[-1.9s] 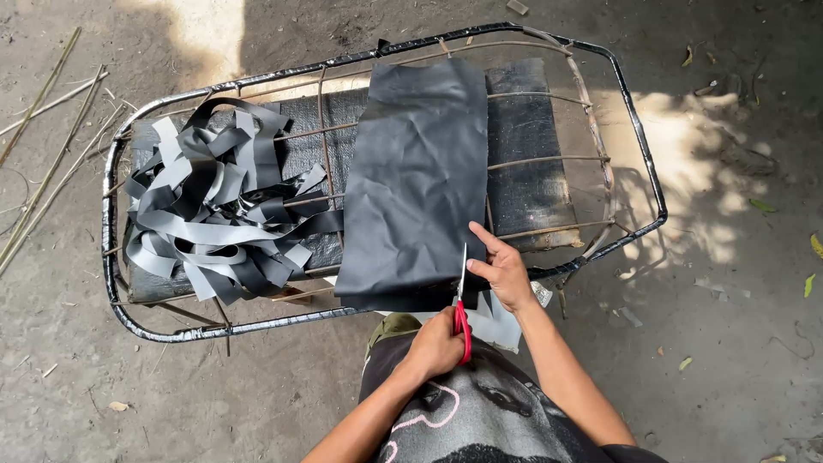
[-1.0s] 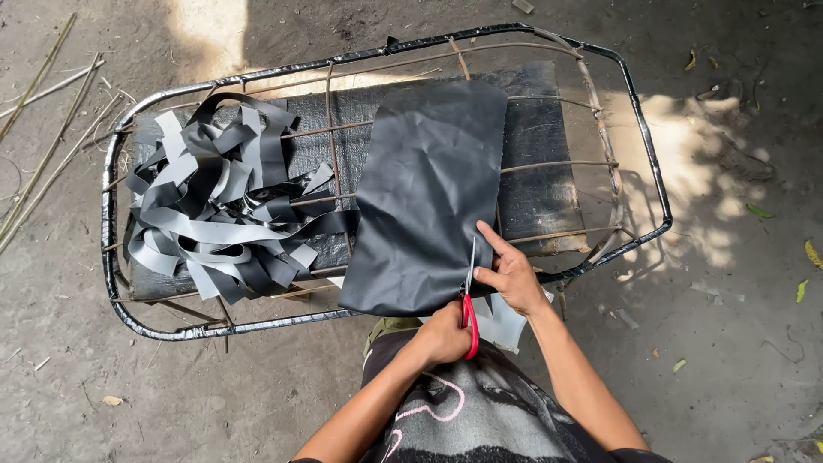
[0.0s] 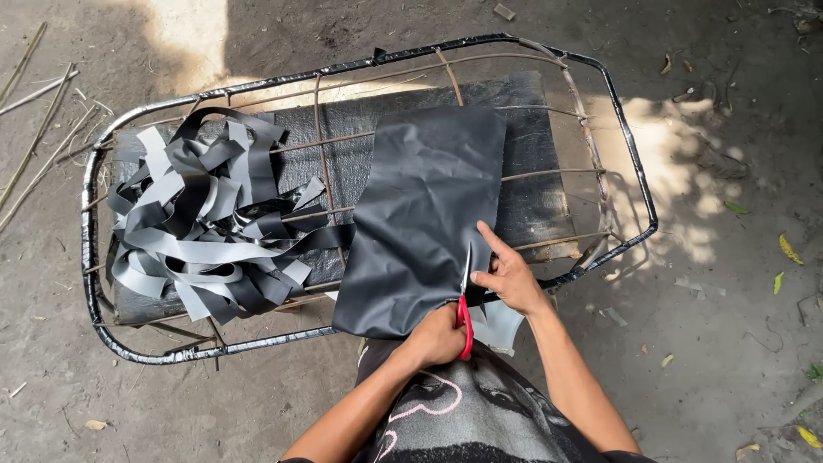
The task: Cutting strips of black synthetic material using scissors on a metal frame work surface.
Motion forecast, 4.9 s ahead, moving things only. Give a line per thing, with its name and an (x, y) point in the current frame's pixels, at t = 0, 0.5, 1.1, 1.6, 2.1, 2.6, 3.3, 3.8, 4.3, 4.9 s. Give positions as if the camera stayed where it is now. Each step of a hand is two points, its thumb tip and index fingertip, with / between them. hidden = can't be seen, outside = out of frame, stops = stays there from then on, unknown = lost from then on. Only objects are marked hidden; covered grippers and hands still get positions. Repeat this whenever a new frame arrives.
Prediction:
red-handled scissors: (463, 305) (465, 279) (466, 253) (480, 231) (495, 217) (504, 180) (508, 175) (508, 175) (506, 172) (509, 168)
black synthetic sheet: (427, 221) (423, 219) (422, 200) (427, 200) (438, 191) (438, 178) (443, 175) (442, 167) (442, 166) (448, 174)
long black cut strip: hidden hidden hidden (504, 235) (512, 232) (493, 260) (493, 261) (497, 256) (503, 247) (501, 250)
left hand: (469, 328)/(467, 328) (473, 306)/(475, 301) (468, 282)/(472, 285) (484, 263)/(489, 268) (502, 247)/(499, 252) (511, 210)/(510, 214) (513, 206)/(514, 204) (516, 205)/(516, 198) (509, 197)/(508, 189) (518, 194)/(511, 193)
right hand: (473, 282)/(482, 224) (480, 258)/(492, 211) (475, 262)/(490, 206) (498, 217)/(508, 177) (513, 183)/(517, 153) (511, 180)/(522, 132) (521, 173)/(539, 117) (519, 170)/(542, 99) (519, 178)/(543, 104) (514, 198)/(534, 125)

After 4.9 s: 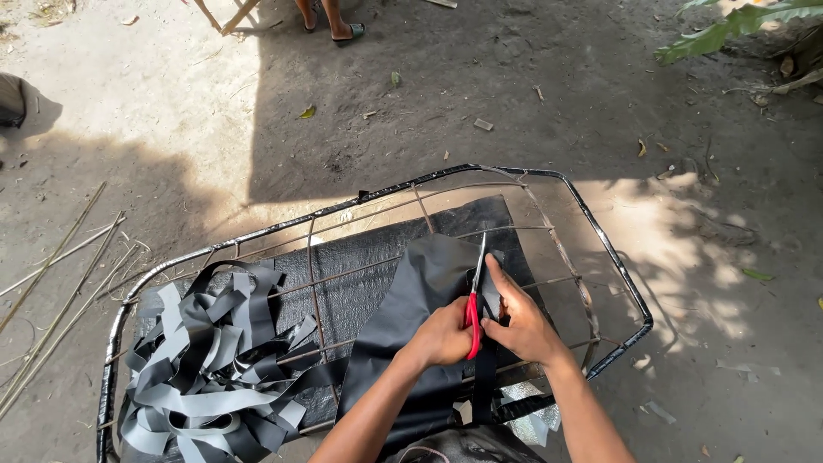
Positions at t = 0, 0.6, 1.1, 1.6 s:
red-handled scissors: (473, 298) (485, 350) (290, 331) (292, 409)
black synthetic sheet: (414, 315) (402, 341) (388, 355) (386, 349)
long black cut strip: (485, 373) (507, 374) (379, 391) (268, 333)
left hand: (484, 324)/(481, 320) (499, 381)/(488, 376) (301, 371)/(296, 359) (313, 414)/(291, 408)
right hand: (484, 325)/(490, 258) (503, 306)/(517, 250) (488, 317)/(499, 286) (463, 299)/(477, 270)

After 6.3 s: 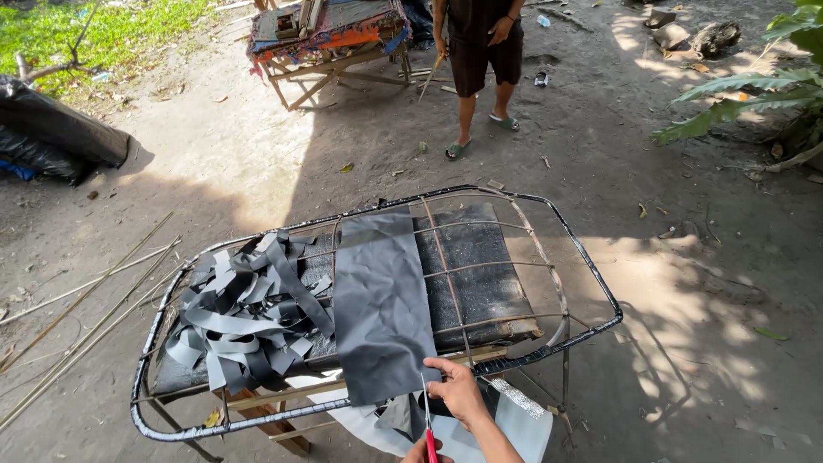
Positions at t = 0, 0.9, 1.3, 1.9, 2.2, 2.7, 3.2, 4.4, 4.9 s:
red-handled scissors: (428, 432) (424, 426) (417, 429) (416, 432) (412, 432) (410, 430) (413, 425) (419, 426) (416, 418)
left hand: (428, 433)/(443, 445) outside/(437, 443) outside/(425, 454) outside/(429, 454) outside/(422, 454) outside/(418, 462) (418, 454)/(418, 443) (422, 458)/(427, 447) (416, 448)/(418, 441)
right hand: (425, 387)/(423, 360) (421, 399)/(423, 360) (417, 398)/(420, 363) (418, 392)/(415, 362) (414, 402)/(414, 364) (416, 393)/(419, 358) (417, 398)/(419, 356) (420, 382)/(427, 346) (418, 391)/(421, 349)

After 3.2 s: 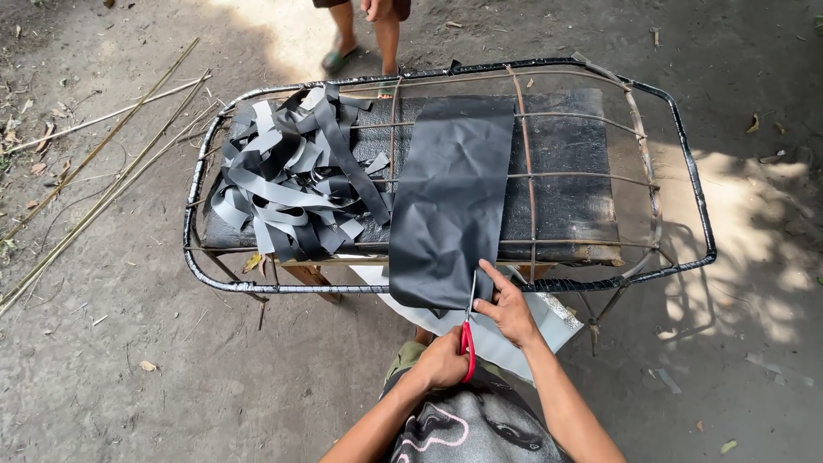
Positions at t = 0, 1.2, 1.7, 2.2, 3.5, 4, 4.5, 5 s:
red-handled scissors: (467, 329) (471, 330) (470, 323) (471, 326) (475, 313) (475, 313) (478, 298) (477, 286)
black synthetic sheet: (453, 206) (460, 207) (459, 217) (460, 225) (457, 230) (456, 233) (449, 235) (447, 233)
left hand: (469, 357)/(469, 345) (472, 359)/(476, 349) (468, 350)/(469, 344) (468, 353)/(469, 347) (472, 340)/(474, 330) (473, 344)/(478, 338) (476, 323)/(478, 319) (477, 315)/(480, 314)
right hand: (473, 304)/(481, 262) (480, 290)/(492, 254) (476, 298)/(484, 255) (479, 292)/(489, 251) (483, 282)/(491, 242) (487, 276)/(492, 242) (483, 277)/(488, 240) (484, 258)/(486, 225)

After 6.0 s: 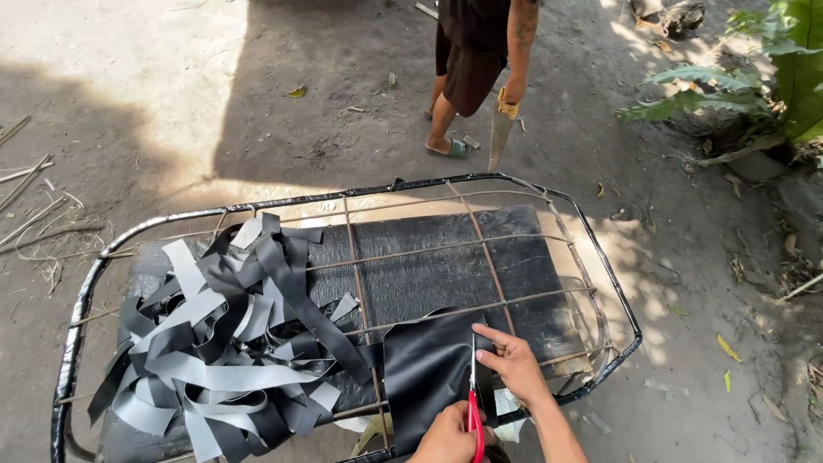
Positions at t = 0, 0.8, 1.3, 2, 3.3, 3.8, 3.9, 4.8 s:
red-handled scissors: (473, 399) (488, 381) (495, 378) (491, 363) (496, 341) (485, 346) (482, 340) (277, 341)
black synthetic sheet: (431, 376) (443, 370) (453, 364) (455, 362) (455, 365) (438, 364) (438, 364) (466, 353)
long black cut strip: (486, 392) (526, 424) (548, 402) (547, 406) (549, 404) (562, 421) stops
left hand: (493, 436)/(486, 424) (515, 418)/(502, 384) (514, 411)/(505, 397) (508, 393)/(503, 375) (517, 367)/(509, 359) (500, 378)/(496, 369) (500, 378)/(493, 367) (300, 346)/(288, 325)
right hand: (476, 356)/(473, 327) (486, 340)/(474, 301) (491, 334)/(475, 280) (495, 339)/(481, 281) (508, 334)/(489, 283) (496, 296)/(495, 279) (478, 316)/(481, 282) (482, 318)/(476, 315)

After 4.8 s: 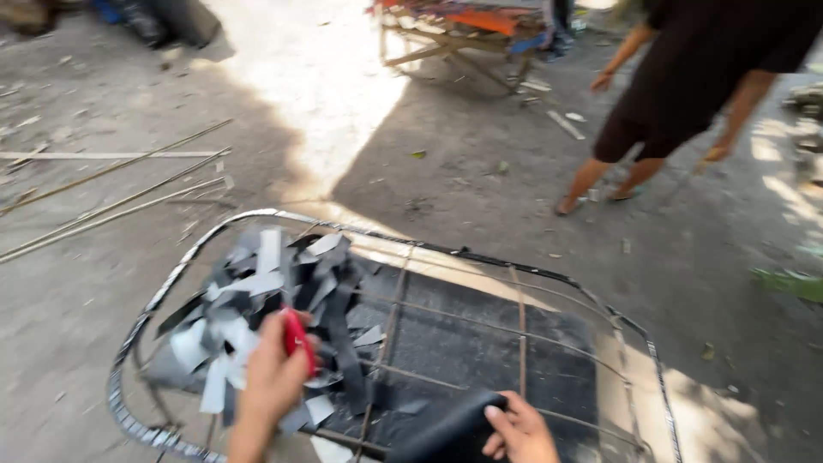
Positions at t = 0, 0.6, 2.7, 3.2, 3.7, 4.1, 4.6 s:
red-handled scissors: (294, 332) (408, 436) outside outside outside outside (481, 461)
black synthetic sheet: (450, 427) (471, 375) (516, 334) (508, 330) (511, 340) (512, 342) (505, 342)
left hand: (310, 345)/(309, 323) outside/(420, 450) outside outside outside/(491, 462) outside outside
right hand: (488, 408)/(484, 403) (526, 313)/(557, 285) (520, 390)/(520, 360) (515, 395)/(522, 358) (503, 428)/(506, 382) (505, 429)/(521, 371) (497, 445)/(513, 378)

